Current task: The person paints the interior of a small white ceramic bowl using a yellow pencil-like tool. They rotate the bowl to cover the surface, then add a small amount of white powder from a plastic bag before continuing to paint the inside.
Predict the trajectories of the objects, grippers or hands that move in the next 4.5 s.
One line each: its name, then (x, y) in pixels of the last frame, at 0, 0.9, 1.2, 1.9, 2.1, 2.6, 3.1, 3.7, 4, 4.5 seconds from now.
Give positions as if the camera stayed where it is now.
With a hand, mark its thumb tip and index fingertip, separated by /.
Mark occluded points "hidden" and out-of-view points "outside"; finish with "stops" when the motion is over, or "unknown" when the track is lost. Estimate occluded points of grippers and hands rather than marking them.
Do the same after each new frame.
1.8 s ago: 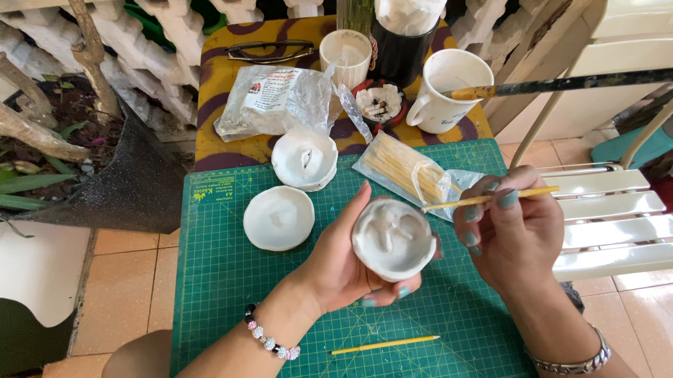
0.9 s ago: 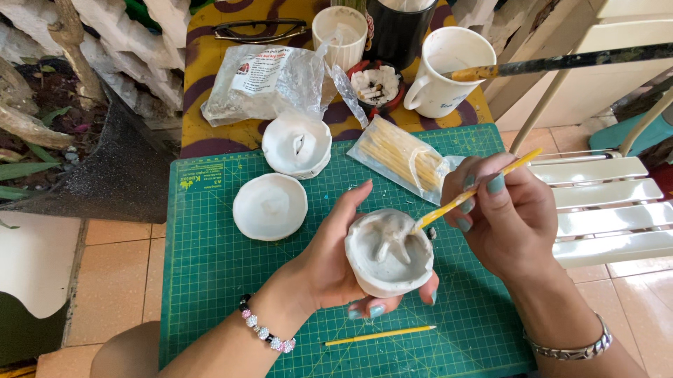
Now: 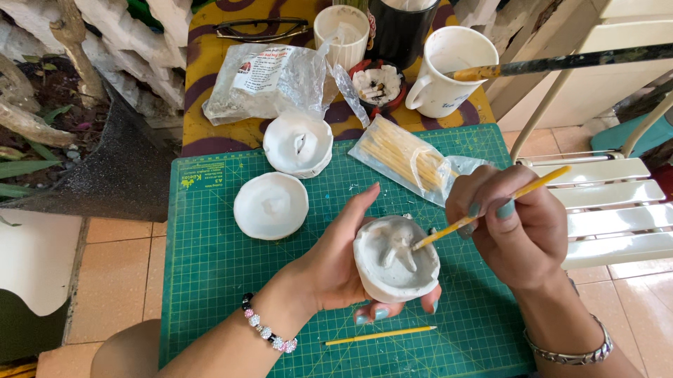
right hand: (498, 208)/(479, 215) (499, 206)/(479, 214) (498, 204)/(481, 213) (506, 203)/(488, 208) (499, 206)/(483, 211) (499, 209)/(483, 214) (500, 207)/(480, 212) (506, 192)/(488, 202) (506, 204)/(499, 205) (492, 198)/(488, 204)

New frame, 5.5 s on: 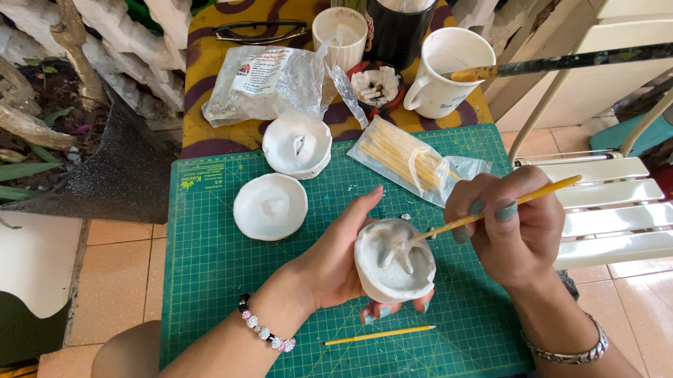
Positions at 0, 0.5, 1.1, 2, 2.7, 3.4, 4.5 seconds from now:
small white clay bowl with raised figure inside: (394, 259) (394, 259) (396, 262) (394, 261) (391, 242) (390, 242) (385, 220)
yellow sculpting tool with flat tip: (497, 208) (497, 209) (498, 210) (492, 206) (470, 195) (464, 193) (497, 197)
left hand: (386, 188)/(418, 279) (386, 189)/(419, 279) (388, 192)/(420, 281) (388, 192)/(422, 274) (392, 198)/(429, 245) (390, 198)/(432, 242) (354, 193)/(409, 180)
right hand: (500, 206)/(491, 212) (497, 206)/(491, 212) (499, 208)/(491, 213) (495, 198)/(485, 209) (476, 185)/(461, 198) (467, 185)/(452, 200) (490, 203)/(484, 193)

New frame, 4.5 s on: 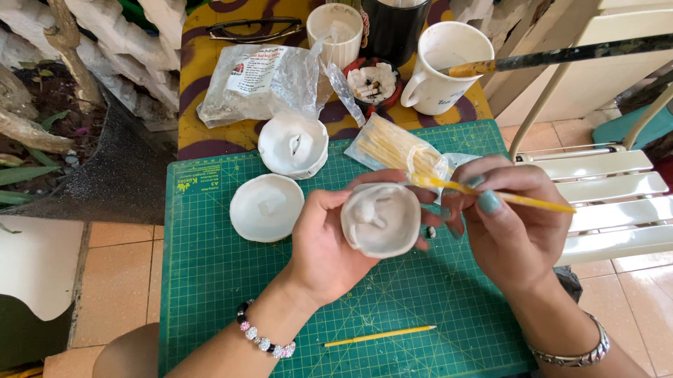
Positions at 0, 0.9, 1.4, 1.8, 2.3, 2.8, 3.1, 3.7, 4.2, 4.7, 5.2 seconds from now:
small white clay bowl with raised figure inside: (381, 219) (370, 214) (370, 211) (364, 206) (364, 206) (375, 214) (378, 216) (379, 218) (376, 216) (378, 220) (379, 222)
yellow sculpting tool with flat tip: (494, 194) (436, 237) (438, 235) (428, 245) (433, 232) (447, 187) (441, 186) (431, 191) (457, 186) (456, 189) (461, 193)
left hand: (349, 193)/(404, 178) (348, 178)/(374, 177) (352, 179)/(374, 174) (347, 177)/(367, 172) (347, 176)/(367, 170) (350, 171)/(387, 176) (353, 173)/(391, 179) (355, 173)/(396, 181) (353, 174)/(390, 178) (365, 183)/(397, 187) (367, 184)/(400, 192)
right hand: (487, 200)/(481, 190) (427, 241)/(419, 226) (427, 240)/(423, 226) (421, 253)/(409, 236) (423, 234)/(415, 224) (450, 185)/(436, 194) (442, 188)/(430, 188) (428, 193)/(415, 192) (460, 189)/(449, 187) (454, 188)/(446, 193) (458, 189)/(449, 198)

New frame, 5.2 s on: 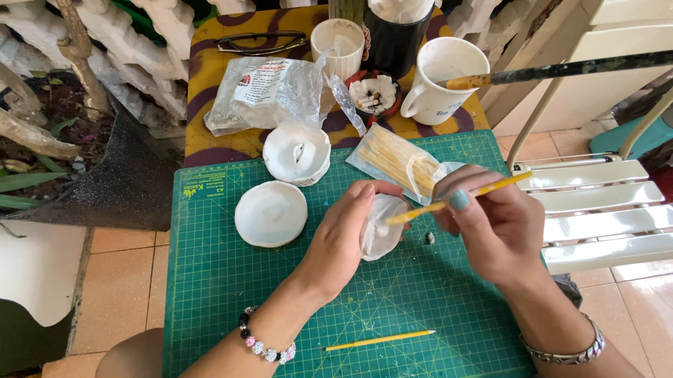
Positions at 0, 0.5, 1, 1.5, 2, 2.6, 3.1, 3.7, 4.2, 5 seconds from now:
small white clay bowl with raised figure inside: (380, 227) (385, 236) (386, 242) (386, 246) (387, 251) (384, 253) (387, 254) (386, 252) (385, 251) (384, 244)
yellow sculpting tool with flat tip: (459, 198) (438, 209) (441, 208) (462, 209) (466, 205) (454, 208) (457, 215) (461, 213) (461, 225) (460, 219)
left hand: (369, 190)/(400, 198) (381, 196)/(412, 210) (387, 202)/(416, 219) (384, 199)/(416, 221) (390, 206)/(421, 230) (386, 200)/(412, 233) (387, 202)/(418, 234) (386, 197)/(414, 234) (384, 194)/(413, 233) (374, 187)/(406, 223)
right hand: (456, 195)/(447, 204) (440, 208)/(427, 216) (441, 206)/(434, 212) (460, 209)/(452, 213) (463, 203)/(456, 210) (451, 208)/(441, 209) (449, 211)/(439, 220) (454, 217)/(444, 215) (452, 230)/(440, 225) (450, 224)/(442, 216)

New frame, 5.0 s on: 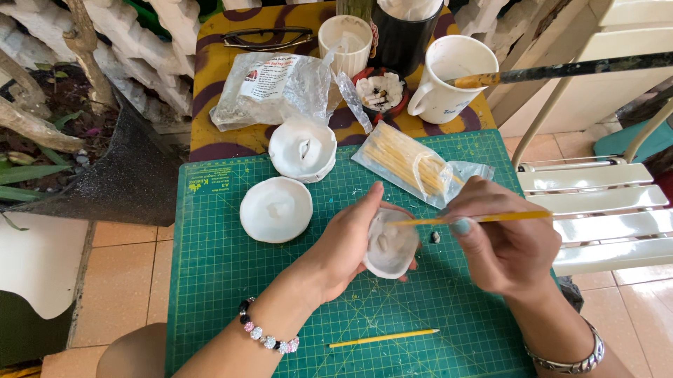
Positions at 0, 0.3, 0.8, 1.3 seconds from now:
small white clay bowl with raised figure inside: (390, 243) (391, 228) (395, 238) (398, 249)
yellow sculpting tool with flat tip: (469, 218) (500, 202) (480, 209) (482, 205)
left hand: (381, 185)/(412, 222) (374, 181)/(422, 215) (382, 187)/(421, 238) (394, 197)/(436, 236)
right hand: (459, 223)/(450, 215) (495, 199)/(486, 198) (473, 211)/(466, 208) (482, 205)/(468, 211)

